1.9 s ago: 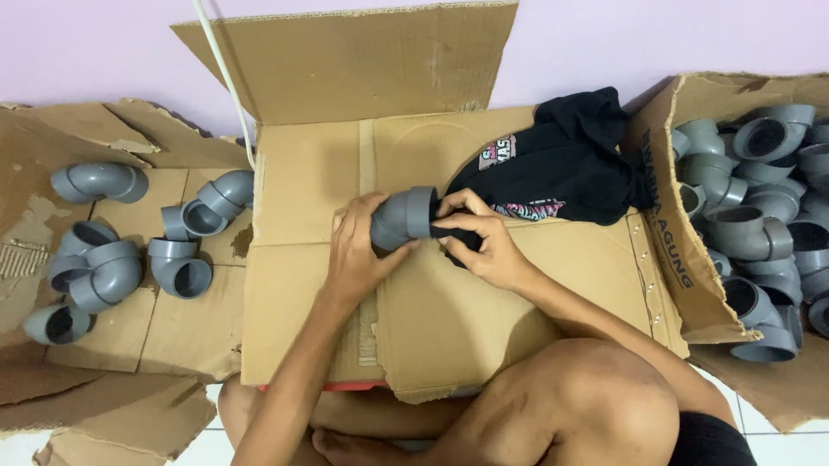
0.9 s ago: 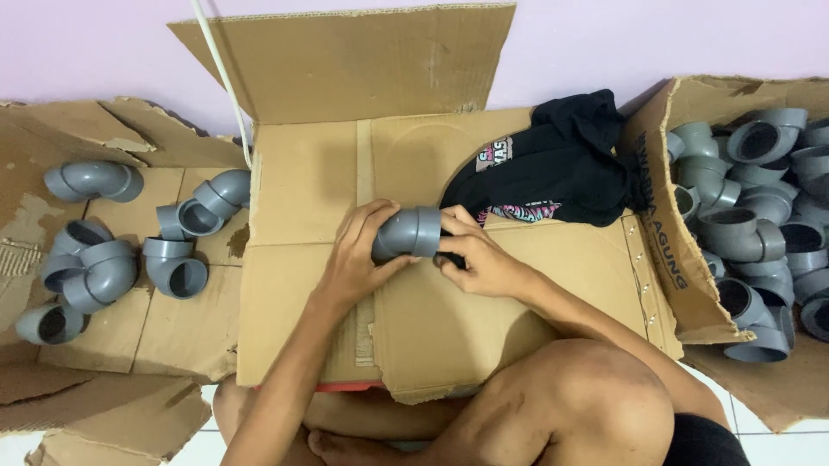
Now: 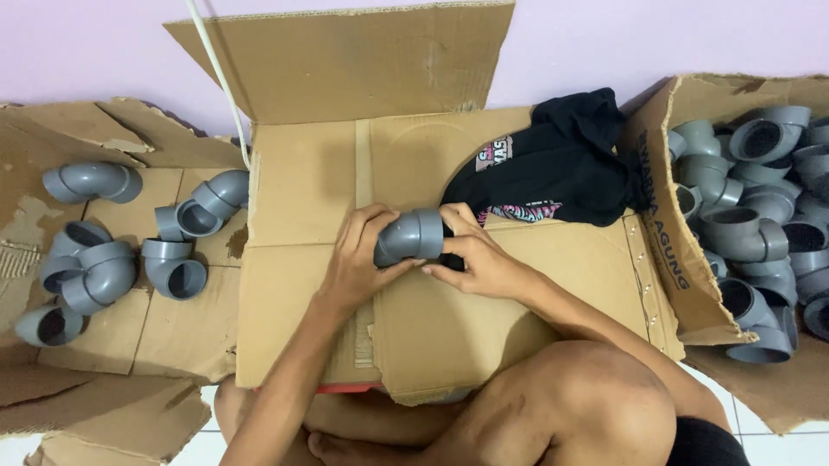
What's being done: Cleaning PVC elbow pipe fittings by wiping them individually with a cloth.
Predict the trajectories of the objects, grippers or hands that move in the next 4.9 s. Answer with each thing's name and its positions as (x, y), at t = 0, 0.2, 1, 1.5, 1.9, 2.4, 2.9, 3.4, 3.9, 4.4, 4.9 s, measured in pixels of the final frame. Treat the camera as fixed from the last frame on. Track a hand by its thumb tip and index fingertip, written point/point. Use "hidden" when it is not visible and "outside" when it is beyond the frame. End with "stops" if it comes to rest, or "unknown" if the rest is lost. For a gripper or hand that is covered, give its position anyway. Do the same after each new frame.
gray PVC elbow fitting: (409, 237) (411, 236) (421, 227) (416, 227) (414, 224) stops
black printed T-shirt cloth: (544, 170) (542, 169) (549, 171) (551, 167) (554, 176) (562, 179) (566, 180) (560, 172) (545, 174) (542, 169) (542, 164)
left hand: (419, 255)/(397, 213) (422, 259)/(398, 212) (420, 254)/(397, 198) (410, 250)/(392, 192) (409, 249)/(390, 189) (413, 237)/(389, 180) (412, 237)/(385, 188) (424, 256)/(390, 192) (426, 252)/(392, 190) (414, 235)/(381, 186) (421, 243)/(387, 181)
right hand: (426, 272)/(430, 264) (429, 266)/(425, 255) (433, 257)/(430, 242) (433, 259)/(436, 243) (431, 256)/(435, 242) (429, 254)/(434, 241) (429, 257)/(437, 246) (430, 258)/(431, 248) (433, 265)/(422, 255) (433, 254)/(425, 246) (442, 252)/(430, 245)

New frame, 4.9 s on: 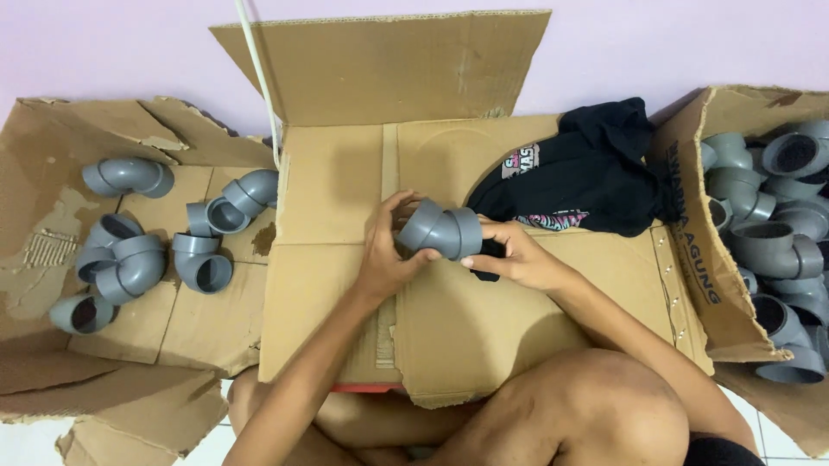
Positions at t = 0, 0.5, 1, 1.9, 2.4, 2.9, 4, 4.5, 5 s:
gray PVC elbow fitting: (439, 230) (432, 226) (427, 229) (432, 233) (426, 238) (422, 230) (424, 220) (424, 220) (424, 227)
black printed T-shirt cloth: (570, 179) (574, 181) (576, 181) (575, 182) (581, 188) (582, 198) (598, 203) (605, 204) (606, 203)
left hand: (445, 253)/(413, 190) (429, 234)/(410, 191) (432, 243)/(413, 191) (441, 249)/(418, 195) (407, 247)/(421, 203) (402, 220)/(413, 199) (407, 199)/(411, 201) (407, 201)/(409, 201) (408, 207)/(410, 199)
right hand: (464, 262)/(453, 255) (455, 266)/(460, 257) (458, 269)/(460, 263) (462, 252)/(456, 251) (462, 254)/(455, 243) (458, 252)/(450, 238) (466, 249)/(456, 237) stops

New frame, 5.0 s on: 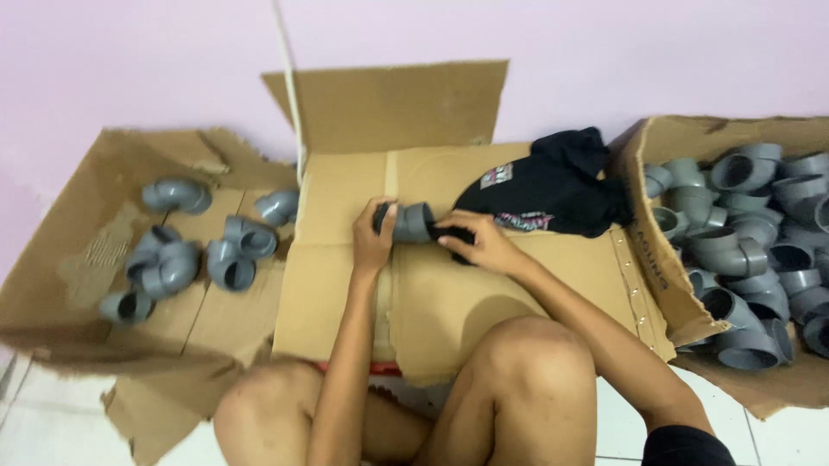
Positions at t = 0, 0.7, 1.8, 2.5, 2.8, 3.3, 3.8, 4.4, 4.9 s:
black printed T-shirt cloth: (541, 192) (539, 185) (523, 181) (518, 184) (521, 185) (522, 184) (518, 179) stops
left hand: (394, 205)/(397, 201) (407, 215)/(407, 201) (399, 226)/(388, 201) (377, 246)/(380, 205) (405, 246)/(401, 208) (410, 235)/(388, 206) (419, 241)/(391, 208) (424, 254)/(403, 207) (412, 243)/(399, 208)
right hand: (442, 241)/(437, 229) (452, 223)/(455, 215) (460, 209)/(471, 203) (436, 230)/(436, 227) (452, 218)/(453, 217) (447, 223)/(448, 220) (436, 239)/(427, 225) (419, 257)/(419, 255) (415, 251)/(415, 250)

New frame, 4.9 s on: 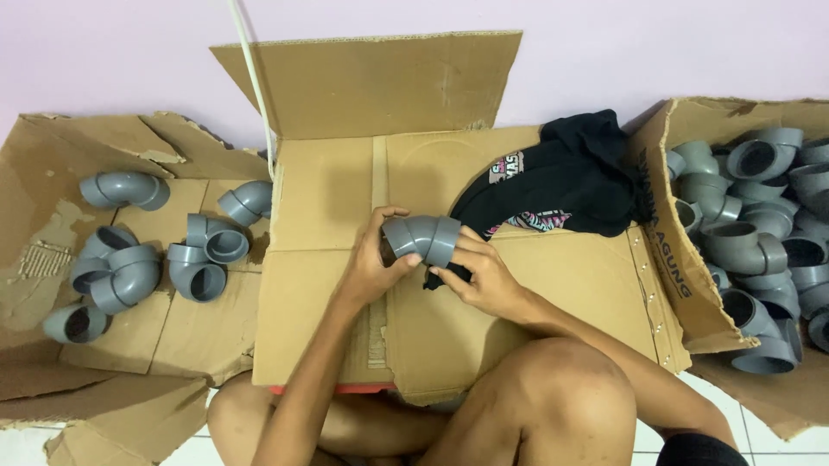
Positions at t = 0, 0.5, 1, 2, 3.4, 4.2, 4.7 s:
gray PVC elbow fitting: (421, 241) (433, 231) (430, 226) (424, 240) (424, 232) (419, 234) (414, 228)
left hand: (425, 258)/(405, 212) (422, 251)/(423, 210) (414, 266)/(388, 189) (437, 267)/(418, 213) (433, 256)/(410, 201) (428, 252)/(407, 219) (417, 234)/(396, 212)
right hand: (430, 268)/(430, 266) (450, 265)/(441, 248) (450, 265)/(442, 236) (439, 264)/(434, 249) (442, 256)/(438, 235) (443, 243)/(449, 230) (454, 225)/(454, 221)

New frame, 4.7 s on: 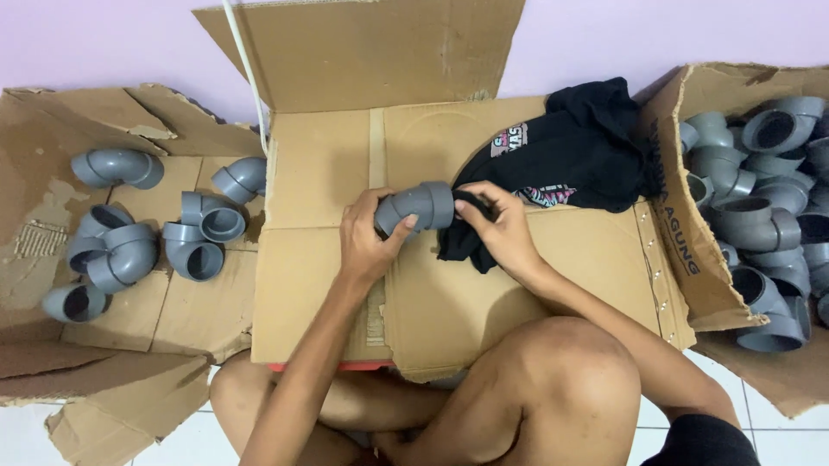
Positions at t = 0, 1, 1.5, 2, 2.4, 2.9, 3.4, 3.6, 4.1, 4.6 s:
gray PVC elbow fitting: (414, 210) (423, 221) (420, 218) (416, 219) (416, 215) (414, 217) (415, 226) (423, 227) (416, 217) (421, 211)
left hand: (417, 216)/(396, 193) (423, 242)/(411, 197) (418, 233)/(409, 198) (410, 228)/(403, 199) (412, 237)/(405, 201) (409, 243)/(401, 199) (396, 254)/(403, 208) (387, 225)/(412, 204) (412, 226)/(402, 185) (426, 233)/(407, 192)
right hand: (456, 207)/(457, 202) (446, 250)/(434, 231) (441, 244)/(439, 227) (443, 245)/(435, 213) (446, 230)/(443, 208) (445, 240)/(438, 236) (433, 247)/(431, 213) (441, 237)/(439, 222) (439, 234)/(432, 206) (443, 239)/(437, 199)

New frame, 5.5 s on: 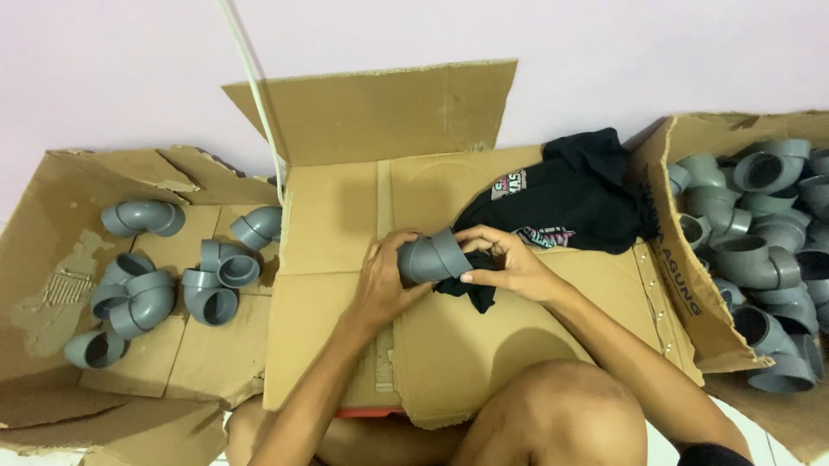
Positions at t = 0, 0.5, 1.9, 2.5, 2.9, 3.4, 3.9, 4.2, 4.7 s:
left hand: (433, 280)/(415, 234) (425, 269)/(411, 226) (447, 296)/(419, 228) (439, 288)/(410, 223) (441, 291)/(415, 224) (433, 282)/(416, 228) (413, 264)/(426, 233) (404, 262)/(409, 233) (403, 259)/(403, 226)
right hand: (464, 282)/(452, 241) (473, 249)/(478, 238) (460, 294)/(439, 275) (459, 285)/(444, 272) (453, 285)/(456, 281) (452, 284)/(455, 274) (457, 278)/(447, 258) (455, 279)/(447, 254) (449, 279)/(464, 274)

